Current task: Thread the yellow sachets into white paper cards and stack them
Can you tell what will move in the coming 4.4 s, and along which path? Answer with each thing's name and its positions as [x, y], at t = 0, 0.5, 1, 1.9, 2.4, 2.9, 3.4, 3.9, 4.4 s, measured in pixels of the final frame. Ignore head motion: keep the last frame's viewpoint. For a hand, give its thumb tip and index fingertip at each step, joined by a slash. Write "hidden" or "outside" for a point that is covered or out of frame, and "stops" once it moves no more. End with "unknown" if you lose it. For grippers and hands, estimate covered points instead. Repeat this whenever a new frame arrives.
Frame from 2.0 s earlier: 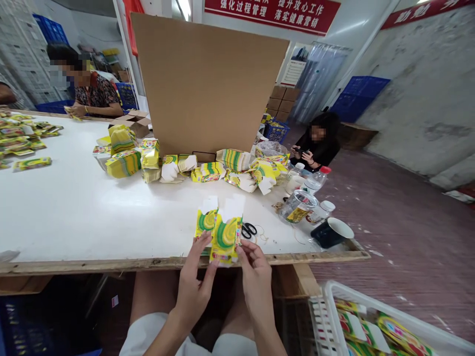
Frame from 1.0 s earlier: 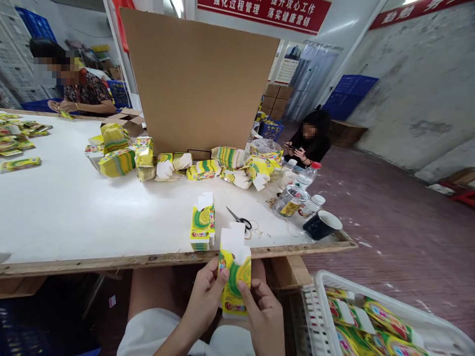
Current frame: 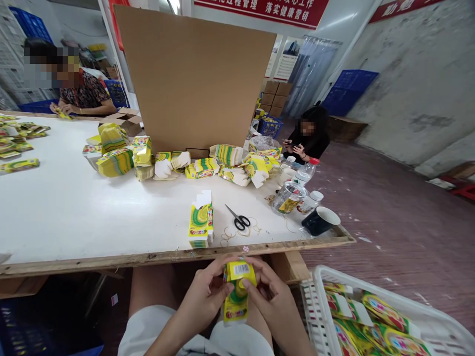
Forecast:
yellow-green paper carton: [238, 291] [241, 297] [370, 309] hidden hidden hidden hidden hidden hidden
yellow-green paper carton: [201, 217] [201, 217] [202, 216] [219, 256] [220, 261] [229, 278] [230, 284] [234, 294] hidden
left hand: [236, 285]/[240, 259] [240, 288]/[238, 261] [208, 245]/[205, 222] [207, 259]/[218, 238] [216, 255]/[222, 245] [226, 281]/[226, 254] [228, 277]/[232, 254] [234, 285]/[233, 257] [209, 249]/[207, 224]
right hand: [246, 279]/[245, 260] [248, 271]/[244, 259] [344, 289]/[349, 279] [232, 268]/[231, 258] [227, 271]/[224, 271] [241, 272]/[240, 252] [248, 267]/[244, 251] [237, 269]/[236, 256] unknown

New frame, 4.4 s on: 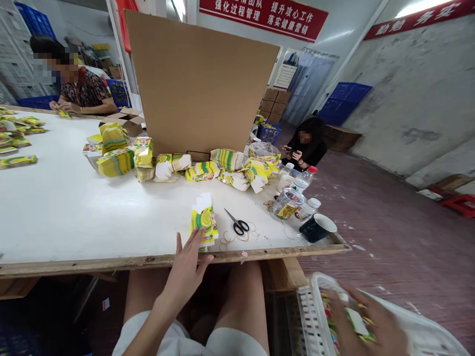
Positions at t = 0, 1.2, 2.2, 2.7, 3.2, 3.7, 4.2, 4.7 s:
yellow-green paper carton: [202, 221] [219, 266] [228, 291] [232, 298] hidden hidden hidden hidden
yellow-green paper carton: hidden [201, 220] [201, 220] [201, 220] [202, 220] [222, 237] [219, 269] [225, 269]
left hand: [209, 253]/[208, 228] [216, 258]/[220, 248] [230, 287]/[235, 262] [232, 289]/[232, 260] [211, 253]/[212, 228] [208, 253]/[207, 232] [212, 272]/[225, 254] [223, 265]/[222, 247]

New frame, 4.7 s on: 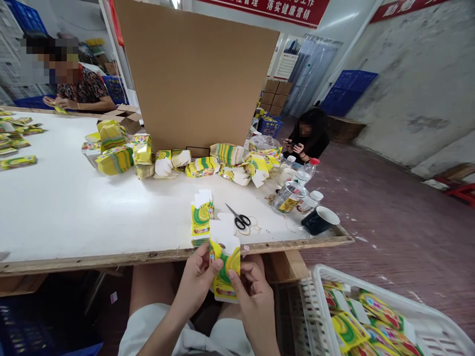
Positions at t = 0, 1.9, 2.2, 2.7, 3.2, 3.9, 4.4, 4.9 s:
yellow-green paper carton: [226, 263] [370, 314] hidden hidden hidden hidden hidden hidden
yellow-green paper carton: [201, 216] [203, 214] [214, 226] [221, 256] [223, 257] [227, 279] [233, 288] hidden
left hand: [224, 259]/[222, 242] [208, 244]/[208, 220] [217, 255]/[220, 235] [214, 265]/[227, 248] [219, 256]/[211, 231] [224, 271]/[229, 249] [232, 278]/[232, 254] [210, 247]/[211, 222]
right hand: [230, 271]/[231, 266] [344, 288]/[345, 278] [228, 232]/[229, 226] [228, 265]/[228, 258] [228, 266]/[230, 261] [247, 265]/[237, 254] [237, 264]/[235, 255] unknown

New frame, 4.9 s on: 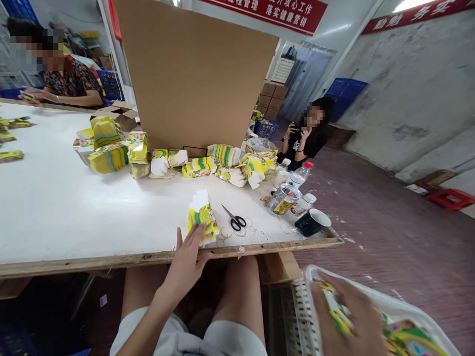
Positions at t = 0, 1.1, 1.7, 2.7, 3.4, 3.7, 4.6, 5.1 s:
yellow-green paper carton: [199, 218] [216, 254] [226, 283] [354, 309] hidden hidden hidden hidden
yellow-green paper carton: hidden [199, 217] [199, 217] [200, 216] [211, 249] [213, 248] [212, 263] [221, 282]
left hand: [207, 248]/[208, 222] [214, 250]/[213, 235] [223, 276]/[224, 253] [208, 247]/[208, 222] [204, 256]/[216, 240] [212, 252]/[214, 237] [212, 252]/[213, 248] [217, 279]/[221, 246]

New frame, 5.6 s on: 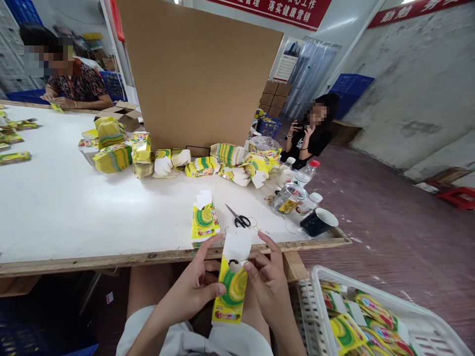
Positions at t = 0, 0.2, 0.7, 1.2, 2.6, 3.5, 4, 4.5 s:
yellow-green paper carton: [232, 282] [231, 280] [233, 285] [341, 307] hidden hidden hidden hidden
yellow-green paper carton: [205, 218] [205, 218] [205, 218] [206, 221] [225, 258] [231, 280] [233, 285] hidden
left hand: [229, 287]/[226, 244] [228, 276]/[231, 252] [233, 280]/[230, 252] [214, 248]/[215, 225] [220, 261]/[210, 232] [227, 271]/[227, 249] [231, 276]/[229, 251] [210, 242]/[217, 230]
right hand: [247, 260]/[243, 240] [247, 267]/[236, 253] [237, 262]/[235, 249] [301, 269]/[302, 263] [230, 263]/[235, 241] [243, 266]/[233, 252] [236, 259]/[234, 249] unknown

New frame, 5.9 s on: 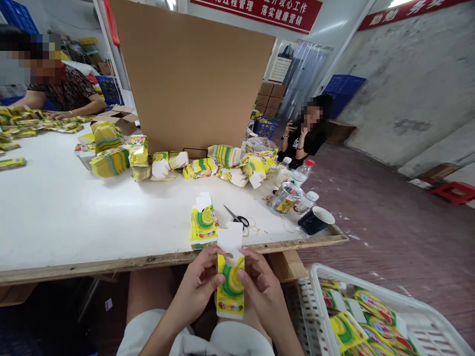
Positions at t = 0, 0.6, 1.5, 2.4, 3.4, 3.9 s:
yellow-green paper carton: [204, 221] [204, 221] [202, 220] [234, 272] [240, 299] [237, 287]
left hand: [228, 276]/[226, 257] [229, 277]/[229, 256] [210, 245]/[213, 226] [231, 274]/[241, 259] [236, 295]/[235, 258] [236, 285]/[236, 258]

